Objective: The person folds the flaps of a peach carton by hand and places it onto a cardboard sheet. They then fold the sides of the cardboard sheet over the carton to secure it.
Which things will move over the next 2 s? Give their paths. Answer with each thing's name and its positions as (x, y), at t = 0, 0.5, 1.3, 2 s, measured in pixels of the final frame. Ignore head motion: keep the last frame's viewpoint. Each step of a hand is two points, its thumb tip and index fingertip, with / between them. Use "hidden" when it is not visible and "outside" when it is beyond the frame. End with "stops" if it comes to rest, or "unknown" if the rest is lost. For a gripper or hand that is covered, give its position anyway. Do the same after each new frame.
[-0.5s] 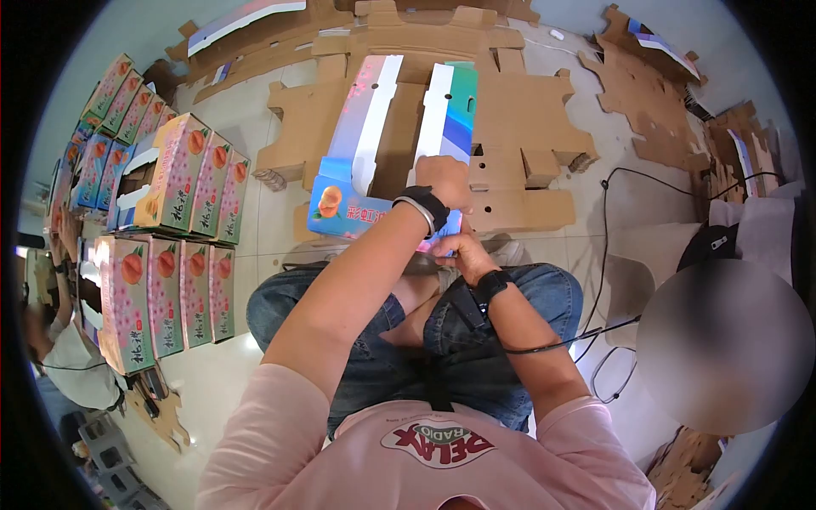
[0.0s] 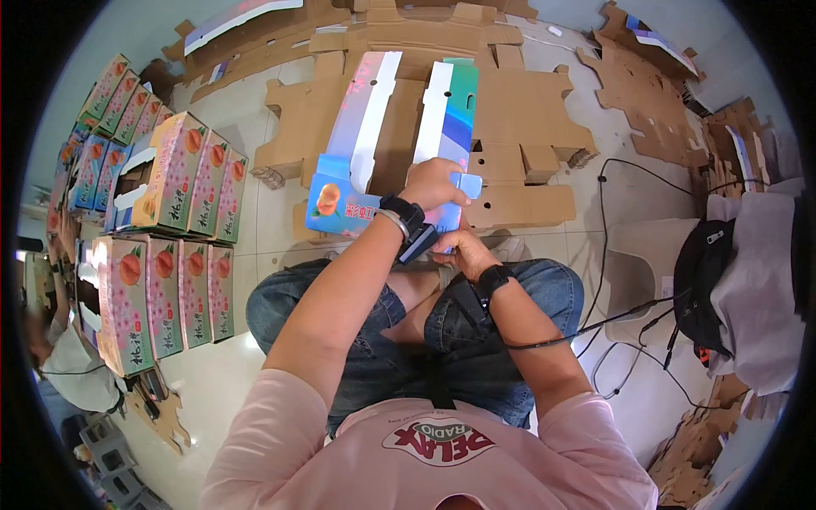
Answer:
blue, pink and green peach carton: (396, 145) (396, 146) (419, 144) (426, 144)
left hand: (463, 203)/(455, 176) (339, 194)/(335, 184) (387, 212)/(384, 190) (393, 221)/(389, 198)
right hand: (438, 244)/(439, 212) (442, 230)/(441, 213) (416, 195)/(436, 162) (375, 187)/(389, 175)

